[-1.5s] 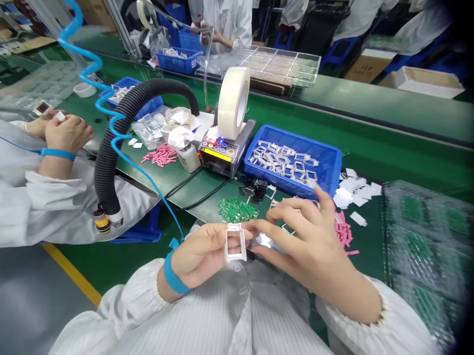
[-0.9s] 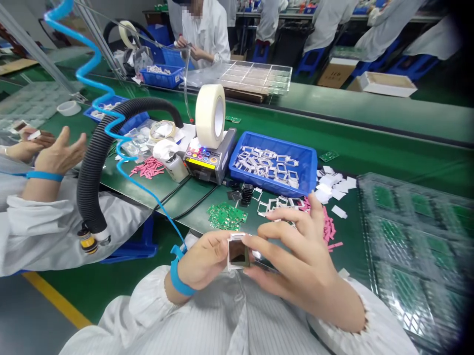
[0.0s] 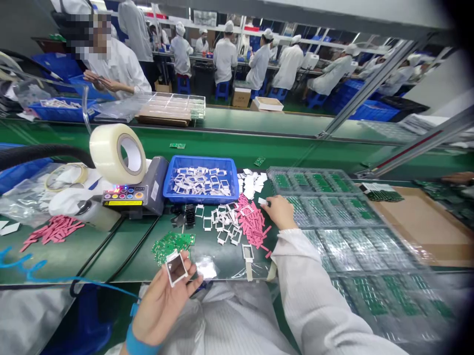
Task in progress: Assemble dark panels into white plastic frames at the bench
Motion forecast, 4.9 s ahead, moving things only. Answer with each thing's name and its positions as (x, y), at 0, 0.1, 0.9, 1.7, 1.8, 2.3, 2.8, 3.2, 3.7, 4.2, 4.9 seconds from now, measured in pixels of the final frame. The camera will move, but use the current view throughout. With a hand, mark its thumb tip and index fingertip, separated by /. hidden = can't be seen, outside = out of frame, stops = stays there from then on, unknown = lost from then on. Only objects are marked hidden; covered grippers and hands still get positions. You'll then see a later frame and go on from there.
white plastic frame: (176, 268) (178, 270) (162, 292) (155, 285) (159, 287) (173, 263) (171, 262) (186, 262) (197, 278) (178, 281) (146, 278)
dark panel: (176, 268) (178, 270) (162, 291) (155, 285) (159, 287) (173, 261) hidden hidden hidden hidden hidden
white backing sheet: (263, 202) (262, 202) (164, 272) (169, 271) (169, 278) (167, 271) (166, 263) (184, 261) (192, 279) (168, 284) (129, 284)
pink rubber strip: hidden hidden hidden hidden hidden hidden hidden hidden hidden (189, 280) (150, 289)
left hand: (168, 260)/(182, 252) (170, 259)/(184, 255) (148, 289)/(173, 272) (142, 274)/(166, 270) (148, 275)/(173, 271) (165, 266)/(174, 247) (170, 265)/(178, 254) (180, 258)/(189, 250) (188, 269)/(202, 267) (170, 273)/(185, 265) (133, 274)/(151, 261)
right hand: (263, 201)/(266, 200) (262, 200)/(266, 200) (181, 255)/(169, 253) (187, 265)/(179, 257) (184, 275)/(172, 265) (185, 267)/(173, 250) (167, 273)/(165, 268) (258, 219)/(256, 221) (270, 222)/(269, 228) (192, 272)/(193, 282) (155, 285)/(146, 288)

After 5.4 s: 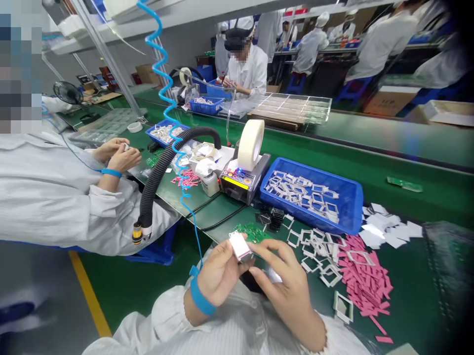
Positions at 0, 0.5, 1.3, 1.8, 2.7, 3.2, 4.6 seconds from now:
white plastic frame: (241, 248) (248, 264) (170, 247) (147, 242) (253, 242) (258, 242) (223, 247)
white backing sheet: (239, 246) (248, 264) hidden hidden hidden hidden (224, 246)
pink rubber strip: (244, 255) (252, 266) hidden hidden hidden hidden (223, 256)
left hand: (233, 240)/(243, 235) (239, 267)/(247, 250) (196, 258)/(199, 245) (143, 244)/(145, 234) (249, 241)/(256, 233) (256, 240)/(261, 230) (222, 238)/(226, 240)
right hand: (253, 262)/(249, 247) (250, 266)/(250, 260) (233, 274)/(228, 257) (241, 194)/(239, 196) (261, 242)/(259, 254) (273, 234)/(272, 242) (258, 234)/(257, 236)

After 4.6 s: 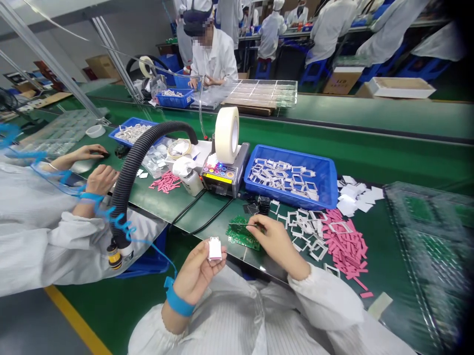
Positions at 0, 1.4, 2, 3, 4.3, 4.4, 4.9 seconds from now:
white plastic frame: (215, 249) (264, 226) hidden hidden hidden hidden hidden
green circuit board: (243, 228) (291, 216) (348, 157) (462, 193) stops
white plastic frame: hidden hidden hidden (260, 267) (139, 260) (133, 260) (164, 273)
dark panel: hidden hidden hidden hidden (158, 260) (144, 267) (165, 273)
left hand: (212, 241)/(216, 242) (265, 230)/(266, 217) (222, 243)/(220, 238) (254, 257)/(259, 249) unknown
right hand: (248, 227)/(247, 230) (278, 230)/(278, 222) (341, 153)/(341, 150) (257, 254)/(256, 266) (163, 276)/(157, 263) (138, 284)/(137, 275) (159, 291)/(150, 270)

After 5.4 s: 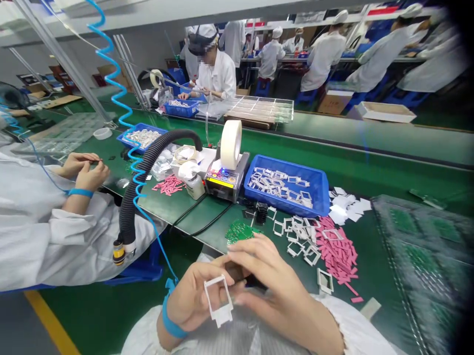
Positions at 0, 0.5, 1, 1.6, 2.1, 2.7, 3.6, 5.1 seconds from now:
white plastic frame: (218, 298) (256, 308) (257, 299) (236, 257) (236, 271) (240, 297) (254, 298) (249, 251)
dark panel: (234, 273) (264, 271) (263, 267) (249, 246) (250, 258) (255, 266) (259, 267) (282, 249)
left hand: (209, 301)/(230, 285) (251, 325)/(272, 297) (254, 310)/(271, 289) (230, 248)/(243, 248) (229, 263)/(243, 258) (233, 304)/(250, 286) (254, 322)/(266, 287) (250, 257)/(249, 237)
right hand: (236, 278)/(230, 262) (273, 258)/(270, 266) (272, 254)/(268, 264) (278, 258)/(279, 266) (247, 265)/(242, 251) (269, 271)/(262, 257) (266, 253)/(266, 261) (282, 254)/(286, 242)

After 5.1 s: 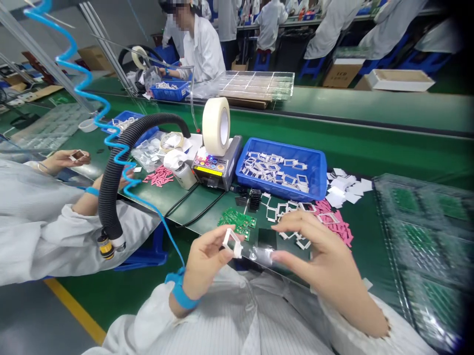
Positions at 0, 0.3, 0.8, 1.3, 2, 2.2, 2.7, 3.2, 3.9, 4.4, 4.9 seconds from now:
white plastic frame: (233, 243) (242, 239) (233, 233) (244, 245) (252, 255) (258, 264) (243, 262) (218, 242) (250, 269) (244, 283) (254, 263)
dark panel: (267, 240) (245, 239) (235, 232) (244, 244) (252, 253) (258, 263) (242, 260) (217, 241) (250, 268) hidden hidden
white backing sheet: hidden hidden hidden (341, 199) (344, 210) (306, 245) (250, 241) (232, 228) (275, 272) (245, 282) (253, 264)
left hand: (232, 250)/(233, 227) (246, 248)/(236, 235) (242, 241)/(225, 235) (238, 237)/(249, 232) (247, 246)/(263, 247) (249, 260)/(272, 259) (234, 265)/(253, 255) (211, 240)/(230, 231) (238, 255)/(264, 275) (243, 263)/(265, 276) (246, 255)/(266, 253)
right hand: (266, 245)/(271, 232) (243, 244)/(259, 240) (230, 240)/(246, 235) (342, 199)/(347, 200) (347, 209)/(336, 203) (312, 236)/(302, 227) (256, 239)/(244, 232) (261, 248)/(263, 255) (288, 275)/(260, 256) (261, 308)/(247, 289) (330, 225)/(331, 231)

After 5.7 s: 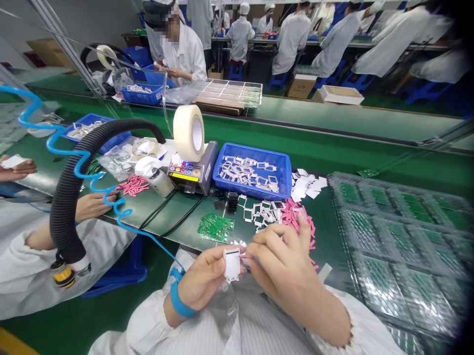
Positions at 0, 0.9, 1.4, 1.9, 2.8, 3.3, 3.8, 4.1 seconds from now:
white plastic frame: (232, 264) (203, 261) (166, 243) (95, 276) (203, 240) (206, 239) (196, 273) (195, 263)
dark panel: hidden hidden hidden hidden (203, 240) (207, 240) (198, 274) hidden
white backing sheet: (232, 265) (202, 261) (166, 243) hidden hidden hidden hidden (195, 262)
pink rubber strip: (244, 255) (213, 253) hidden hidden hidden hidden hidden hidden
left hand: (226, 261)/(241, 251) (196, 260)/(212, 242) (157, 254)/(158, 240) (83, 280)/(83, 263) (198, 240)/(205, 231) (204, 238)/(206, 226) (194, 268)/(202, 260) (191, 260)/(203, 247)
right hand: (253, 251)/(252, 257) (208, 278)/(200, 252) (169, 232)/(176, 223) (197, 185)/(194, 187) (208, 241)/(209, 250) (214, 229)/(214, 234) (202, 280)/(195, 260) (200, 275)/(194, 275)

